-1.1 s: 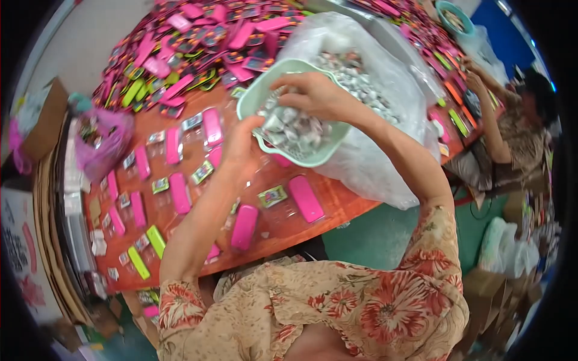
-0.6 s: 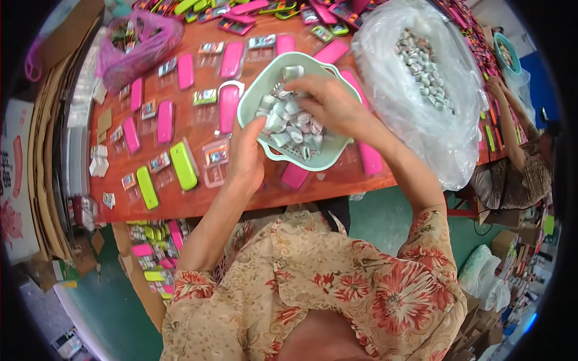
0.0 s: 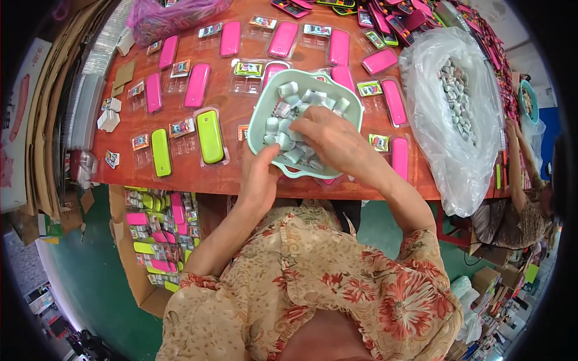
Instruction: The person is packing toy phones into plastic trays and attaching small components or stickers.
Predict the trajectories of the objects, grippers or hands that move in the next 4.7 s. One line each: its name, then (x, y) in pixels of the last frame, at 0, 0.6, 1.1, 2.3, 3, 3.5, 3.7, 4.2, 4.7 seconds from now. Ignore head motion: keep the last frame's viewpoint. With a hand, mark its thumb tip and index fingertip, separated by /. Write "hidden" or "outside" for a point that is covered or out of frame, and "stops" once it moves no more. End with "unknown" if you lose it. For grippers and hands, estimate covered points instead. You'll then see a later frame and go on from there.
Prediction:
mint green plastic basket: (304, 125) (294, 122) (311, 124) (308, 118) (320, 120) (331, 119) (341, 115) (311, 109) (310, 109)
small white sticker roll: hidden hidden hidden hidden (379, 121) (378, 113) (377, 110) (375, 102) (375, 102)
small white sticker roll: hidden hidden hidden hidden (395, 92) (386, 101) stops
left hand: (279, 146)/(275, 125) (268, 147)/(260, 122) (279, 143)/(274, 120) (280, 135)/(272, 113) (288, 129)/(289, 112) (306, 131)/(298, 109) (316, 128)/(305, 103) (278, 119)/(277, 101) (275, 120)/(274, 101)
right hand: (310, 137)/(299, 128) (293, 140)/(284, 129) (339, 129)/(336, 109) (366, 113)/(362, 100) (408, 100)/(392, 87) (368, 128)/(368, 125) (347, 136)/(354, 128) (381, 159)/(383, 154) (389, 154)/(389, 144)

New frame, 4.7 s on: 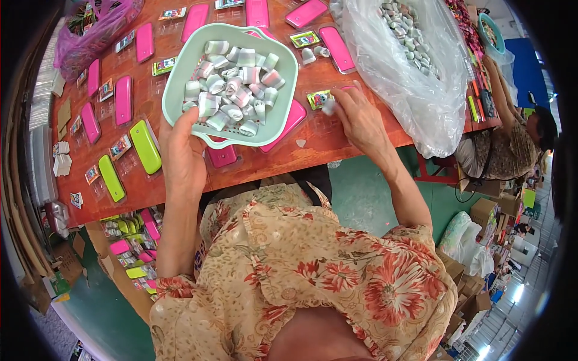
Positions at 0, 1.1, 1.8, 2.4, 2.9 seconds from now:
mint green plastic basket: (230, 86) (239, 72) (200, 53) (158, 70) (140, 84)
small white sticker roll: (329, 106) (319, 123) stops
small white sticker roll: hidden hidden outside (299, 7) (295, 3)
left hand: (193, 110)/(192, 91) (213, 91)/(204, 72) (165, 68)/(164, 58) (126, 100)/(127, 87) (110, 117)/(113, 104)
right hand: (341, 109)/(337, 97) (264, 93)/(251, 48) outside outside (217, 21)/(222, 11)

